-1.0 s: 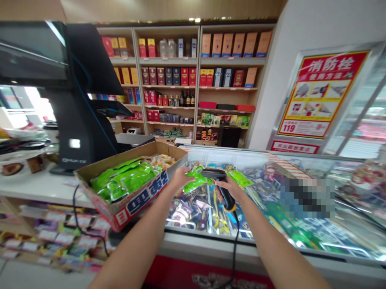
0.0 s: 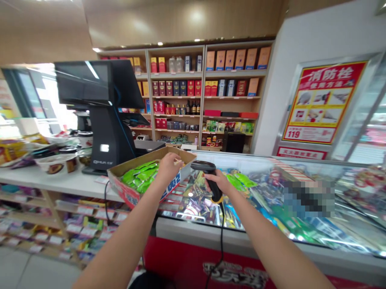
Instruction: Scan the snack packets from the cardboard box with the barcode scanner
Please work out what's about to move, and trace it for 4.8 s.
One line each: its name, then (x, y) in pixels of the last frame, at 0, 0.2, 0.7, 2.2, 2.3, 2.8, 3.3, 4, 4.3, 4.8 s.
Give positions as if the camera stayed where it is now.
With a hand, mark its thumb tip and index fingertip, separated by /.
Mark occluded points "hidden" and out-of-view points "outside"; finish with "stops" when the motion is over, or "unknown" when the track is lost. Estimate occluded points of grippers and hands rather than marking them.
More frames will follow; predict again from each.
black barcode scanner: (211, 177) (223, 178) (234, 182) (236, 183) (235, 183) (217, 174) (195, 176) (239, 180) stops
green snack packet: hidden (211, 175) (217, 176) (210, 170) (210, 170) (192, 160) (154, 177) stops
left hand: (181, 162)/(180, 161) (204, 176)/(202, 175) (215, 180)/(207, 174) (208, 168)/(205, 167) (207, 168)/(205, 167) (188, 159)/(186, 161) (150, 159)/(140, 148) (221, 177)/(215, 174) (223, 181)/(222, 178) (213, 179)/(210, 176)
right hand: (204, 176)/(205, 179) (217, 176)/(217, 178) (228, 179)/(228, 182) (229, 179)/(229, 182) (229, 179)/(228, 182) (212, 172)/(210, 175) (187, 173)/(188, 175) (234, 176)/(233, 179) stops

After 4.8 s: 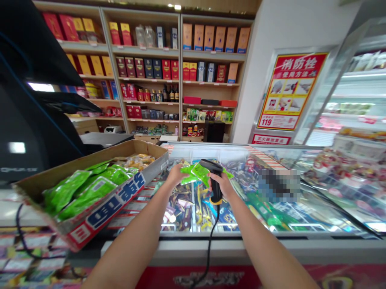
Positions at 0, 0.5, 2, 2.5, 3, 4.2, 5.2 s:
black barcode scanner: (215, 178) (216, 179) (163, 177) (180, 179) (216, 179) (217, 181) (180, 174)
green snack packet: (192, 172) (189, 165) (113, 163) (103, 184) (103, 184) (103, 184) hidden
green snack packet: (204, 180) (204, 180) (204, 180) (203, 181) (202, 182) (189, 167) (146, 151)
left hand: (187, 176)/(184, 172) (187, 167)/(182, 163) (108, 160)/(93, 146) (149, 164)/(147, 152) (201, 180)/(192, 178) (187, 169)/(181, 168) (143, 159)/(137, 163)
right hand: (209, 174)/(208, 177) (209, 175)/(208, 177) (152, 174)/(155, 176) (172, 176)/(174, 180) (211, 174)/(211, 177) (211, 176)/(211, 180) (171, 172)/(173, 175)

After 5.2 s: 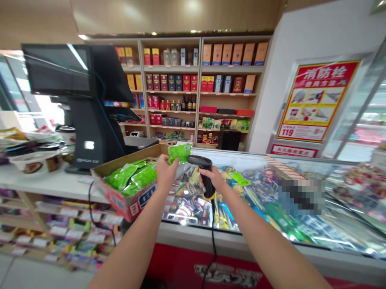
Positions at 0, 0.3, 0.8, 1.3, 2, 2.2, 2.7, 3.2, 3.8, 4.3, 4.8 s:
black barcode scanner: (206, 173) (187, 172) (205, 177) (241, 173) (229, 181) (229, 182) (234, 182) (234, 184) (234, 183) (220, 175) (189, 176)
green snack packet: (179, 153) (146, 162) (140, 172) (140, 172) (140, 172) (140, 172) (140, 172) (140, 172) (140, 172) hidden hidden
green snack packet: (239, 178) (239, 178) (239, 178) (230, 182) (220, 186) (218, 185) (208, 172) (206, 174) (206, 174) (193, 164) (154, 165)
left hand: (176, 158)/(172, 161) (144, 160)/(135, 155) (181, 166)/(178, 156) (219, 185)/(221, 182) (219, 185)/(218, 176) (216, 190)/(213, 186) (201, 168)/(202, 170) (199, 168)/(200, 169) (199, 168)/(200, 169) (186, 158)/(187, 160) (133, 154)/(132, 148)
right hand: (199, 171)/(199, 174) (180, 170)/(181, 172) (198, 173)/(199, 176) (237, 170)/(237, 173) (225, 174)/(222, 179) (226, 175)/(223, 180) (229, 178)/(226, 180) (229, 179)/(227, 182) (228, 180)/(226, 182) (214, 171)/(211, 173) (183, 171)/(182, 173)

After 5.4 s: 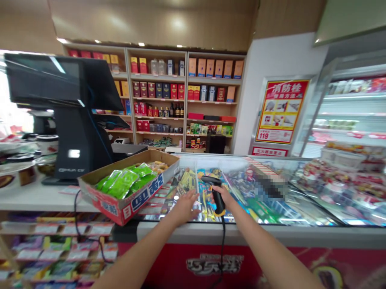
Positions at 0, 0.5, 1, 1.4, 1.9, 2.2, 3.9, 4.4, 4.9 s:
black barcode scanner: (216, 191) (220, 194) (220, 195) (220, 195) (220, 196) (218, 195) (226, 164) (222, 166) (212, 173)
green snack packet: hidden hidden hidden (144, 178) (147, 171) (181, 163) hidden (210, 169) (210, 169)
left hand: (198, 210)/(199, 195) (154, 192)/(152, 188) (153, 189)/(149, 196) (143, 170)/(137, 175) (147, 172)/(141, 169) (180, 163)/(178, 164) unknown
right hand: (211, 186)/(211, 190) (216, 188)/(216, 193) (216, 188)/(215, 194) (216, 189)/(215, 195) (215, 189)/(215, 194) (212, 189)/(213, 194) (223, 160)/(221, 163) (219, 162)/(218, 165) (207, 169)/(208, 173)

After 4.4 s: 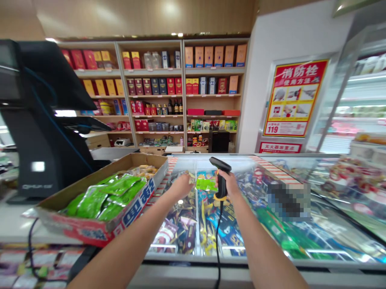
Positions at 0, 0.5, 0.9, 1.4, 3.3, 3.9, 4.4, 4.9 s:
black barcode scanner: (221, 175) (209, 184) (207, 186) (203, 191) (217, 179) (213, 183) (212, 184) (206, 190)
green snack packet: hidden (123, 181) (160, 171) (173, 183) (197, 181) stops
green snack packet: hidden hidden hidden hidden hidden (132, 185) (173, 175) (180, 188)
left hand: (190, 183)/(190, 182) (125, 188)/(112, 186) (158, 176)/(154, 169) (174, 187)/(170, 184) unknown
right hand: (218, 170)/(217, 173) (202, 181)/(203, 185) (200, 184)/(201, 186) (195, 191)/(197, 194) (213, 174)/(212, 177) (207, 178)/(208, 182) (205, 181)/(206, 184) (198, 191)/(200, 194)

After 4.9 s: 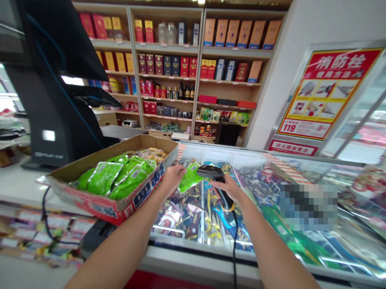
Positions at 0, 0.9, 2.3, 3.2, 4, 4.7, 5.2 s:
black barcode scanner: (219, 182) (227, 176) (224, 177) (224, 180) (220, 182) (238, 169) (233, 170)
green snack packet: (191, 177) (192, 177) (209, 173) stops
green snack packet: (104, 177) (104, 177) (103, 175) (192, 176) (190, 176) (194, 166) (198, 168)
left hand: (184, 170)/(185, 173) (185, 171)/(187, 175) (108, 172)/(95, 173) (197, 177)/(192, 174) (190, 178)/(186, 174) (195, 165)/(190, 167) (194, 164)/(194, 160)
right hand: (211, 183)/(211, 186) (221, 172)/(220, 175) (218, 174)/(217, 177) (217, 175)/(216, 177) (213, 181)/(215, 186) (234, 163)/(232, 166) (230, 165)/(228, 167)

